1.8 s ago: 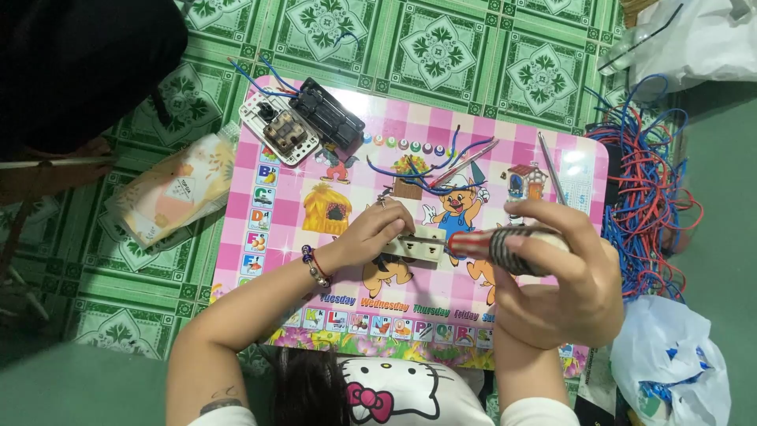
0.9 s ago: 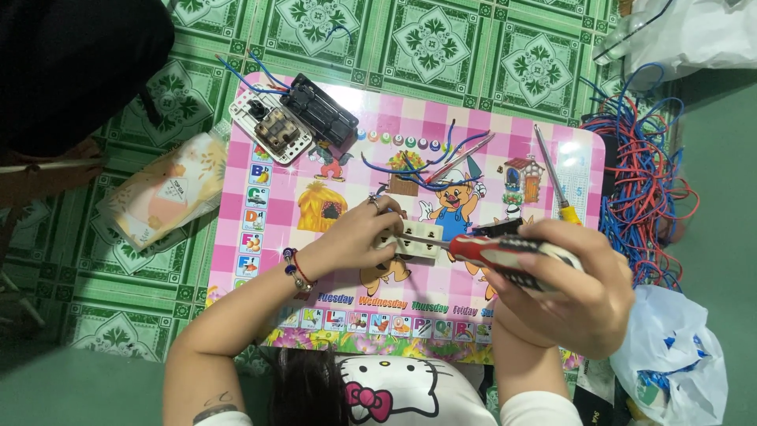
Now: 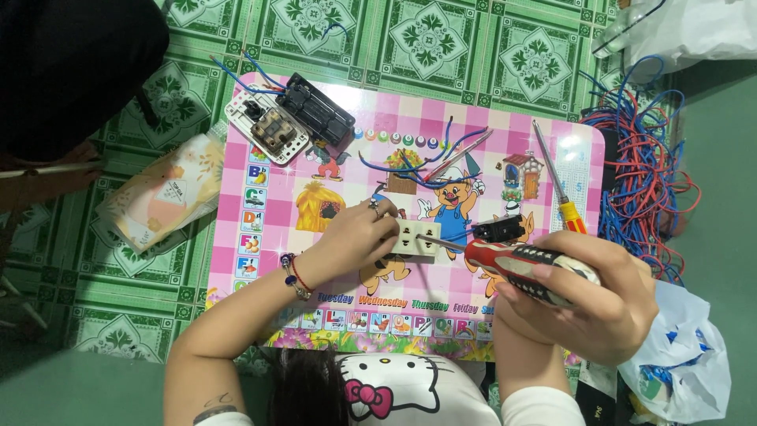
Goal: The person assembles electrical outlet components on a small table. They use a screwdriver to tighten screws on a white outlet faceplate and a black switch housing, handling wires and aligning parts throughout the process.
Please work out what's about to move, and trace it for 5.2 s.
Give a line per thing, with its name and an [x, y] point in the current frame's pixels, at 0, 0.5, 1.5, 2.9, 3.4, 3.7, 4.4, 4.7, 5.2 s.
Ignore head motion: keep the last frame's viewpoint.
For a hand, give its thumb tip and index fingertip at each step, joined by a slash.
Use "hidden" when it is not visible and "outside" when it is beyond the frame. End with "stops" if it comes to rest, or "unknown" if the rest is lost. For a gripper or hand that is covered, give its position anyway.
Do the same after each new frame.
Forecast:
screwdriver with stars-and-stripes handle: [494, 256] [490, 256] [490, 252] [483, 250] [480, 253] [478, 258] stops
left hand: [394, 235]/[391, 232] [396, 225]/[391, 219] [404, 229]/[394, 220] [404, 226]/[396, 214] [408, 229]/[399, 214] [405, 222]/[395, 213] [378, 186]/[370, 185] stops
right hand: [499, 281]/[548, 269] [495, 283]/[537, 269] [498, 267]/[530, 249] [489, 264]/[516, 245] [482, 272]/[506, 261] [482, 277]/[505, 263] [478, 283]/[496, 268] [479, 279]/[496, 263] [474, 278]/[497, 264]

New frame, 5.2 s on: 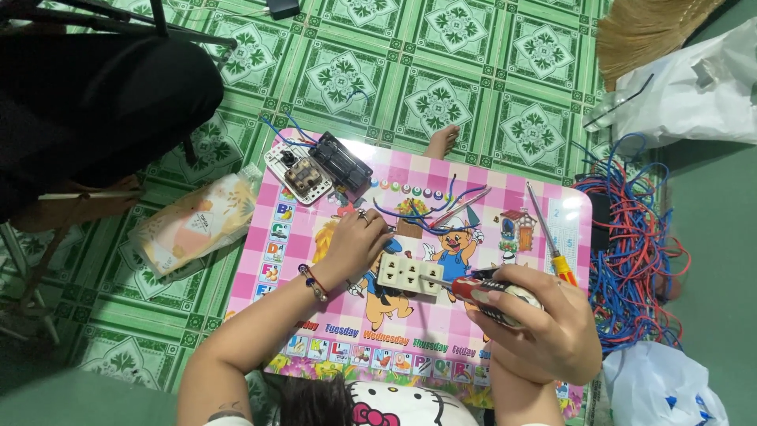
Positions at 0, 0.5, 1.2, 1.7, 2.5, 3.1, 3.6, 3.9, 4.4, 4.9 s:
screwdriver with stars-and-stripes handle: [473, 290] [472, 286] [468, 275] [570, 292] [582, 347] [548, 260] [566, 275] [545, 309] [526, 289] [526, 289]
left hand: [391, 235]/[383, 232] [393, 243]/[384, 235] [405, 295]/[418, 260] [402, 295]/[414, 266] [401, 299]/[413, 266] [401, 297]/[410, 266] [413, 294]/[416, 259] [408, 294]/[418, 255] [414, 305]/[419, 263] [416, 304]/[415, 266]
right hand: [474, 309]/[492, 292] [481, 301]/[506, 269] [478, 295]/[508, 272] [617, 334]/[685, 338] [632, 392]/[666, 371] [562, 258]/[617, 258] [590, 296]/[630, 316] [544, 337]/[573, 333] [463, 311]/[482, 280] [421, 303]/[424, 261]

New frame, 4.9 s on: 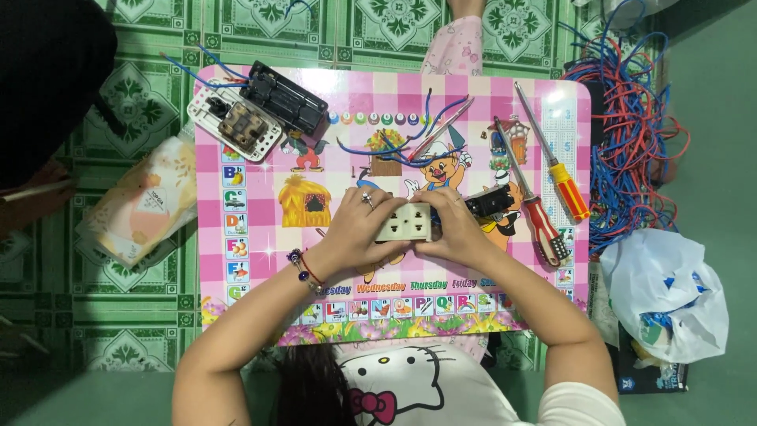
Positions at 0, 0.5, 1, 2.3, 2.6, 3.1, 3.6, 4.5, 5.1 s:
screwdriver with stars-and-stripes handle: [533, 209] [533, 209] [533, 209] [643, 229] [584, 213] [493, 206] [508, 212] [521, 234] [514, 242]
cream outlet faceplate: [397, 221] [311, 214] [318, 226] [271, 221] stops
black outlet base with brass contacts: [400, 237] [395, 224] [395, 225] [353, 211] [351, 212] stops
small black switch housing: [490, 202] [490, 202] [490, 202] [490, 202] [469, 216] [458, 220] [456, 217] [456, 223] [457, 225]
left hand: [412, 244]/[405, 201] [317, 232]/[312, 191] [324, 246]/[330, 204] [405, 253]/[418, 201] [437, 228]/[437, 194] [433, 228]/[436, 198] [430, 229]/[434, 196] [430, 237]/[436, 207] [424, 240]/[437, 207]
right hand: [417, 236]/[415, 192] [413, 240]/[408, 197] [412, 240]/[405, 201] [720, 249]/outside [649, 251]/[732, 178] [499, 217]/[560, 186] [516, 226]/[578, 205] [543, 258]/[590, 242] [543, 284]/[580, 259]

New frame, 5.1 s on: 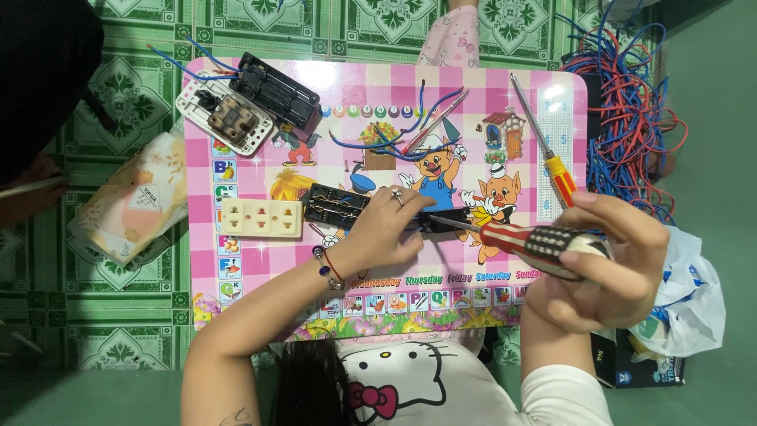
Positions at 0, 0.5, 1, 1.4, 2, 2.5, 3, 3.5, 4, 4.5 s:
left hand: [418, 236]/[431, 203] [414, 220]/[417, 212] [415, 217]/[416, 208] [410, 219]/[415, 209] [415, 218]/[416, 210] [415, 213]/[418, 201] [422, 215]/[421, 206] [421, 214]/[421, 206] [416, 218]/[423, 194] [414, 218]/[417, 207]
right hand: [537, 280]/[574, 254] [526, 254]/[579, 250] [487, 257]/[553, 250] [505, 238]/[566, 252] [517, 234]/[571, 240] [514, 238]/[570, 244] [511, 240]/[568, 248] [510, 242]/[565, 251] [495, 255]/[560, 258] [530, 269]/[588, 262]

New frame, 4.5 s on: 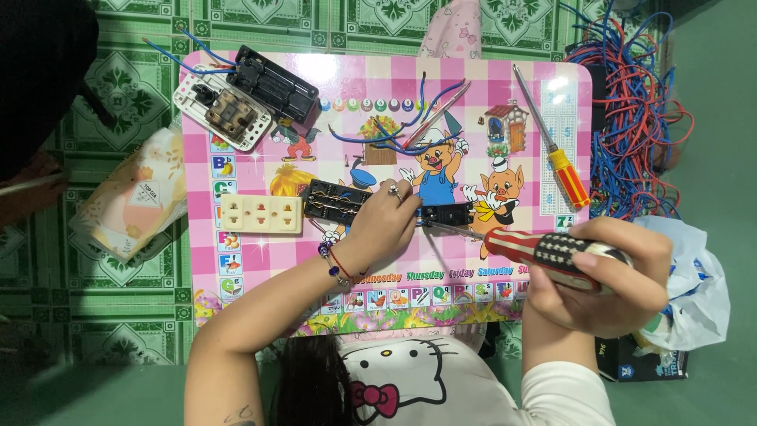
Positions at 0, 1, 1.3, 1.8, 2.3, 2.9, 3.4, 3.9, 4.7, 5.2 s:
screwdriver with stars-and-stripes handle: [511, 245] [501, 260] [502, 240] [503, 243] [504, 242] [505, 244] [526, 246] [621, 194] [535, 176] [536, 185]
cream outlet faceplate: [261, 213] [261, 213] [261, 213] [261, 213] [261, 213] [261, 213] [261, 213] [261, 213] [259, 200] [355, 204]
black outlet base with brass contacts: [338, 204] [340, 204] [339, 203] [339, 204] [339, 204] [337, 203] [340, 201] [344, 204] [344, 204] [354, 227]
left hand: [414, 212]/[417, 201] [430, 227]/[419, 202] [429, 227]/[418, 203] [430, 228]/[420, 203] [423, 228]/[415, 222] [416, 234]/[407, 228] [417, 233]/[409, 223] [411, 195]/[419, 176] [283, 223]/[281, 178] [363, 227]/[379, 190]
right hand: [533, 265]/[593, 260] [523, 296]/[552, 294] [509, 260]/[554, 261] [521, 286]/[563, 264] [531, 281]/[577, 266] [525, 272]/[565, 262] [541, 263]/[595, 261] [634, 213]/[699, 236] [528, 206]/[551, 184] [460, 238]/[466, 197]

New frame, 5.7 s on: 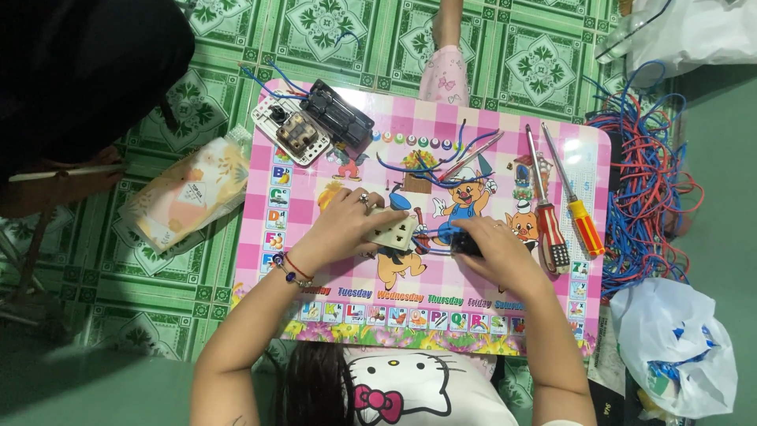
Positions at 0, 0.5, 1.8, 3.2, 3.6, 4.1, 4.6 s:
cream outlet faceplate: [384, 227] [385, 229] [407, 242] stops
black outlet base with brass contacts: [382, 243] [382, 244] [402, 260] stops
small black switch housing: [473, 243] [484, 238] [500, 239] stops
left hand: [379, 246]/[402, 214] [384, 250]/[397, 209] [388, 259]/[409, 221] [398, 259]/[401, 214] [382, 256]/[398, 216] [388, 261]/[395, 216] [388, 260]/[396, 215]
right hand: [462, 255]/[453, 221] [478, 252]/[471, 221] [420, 261]/[425, 246] [426, 264]/[427, 244] [428, 263]/[427, 239] stops

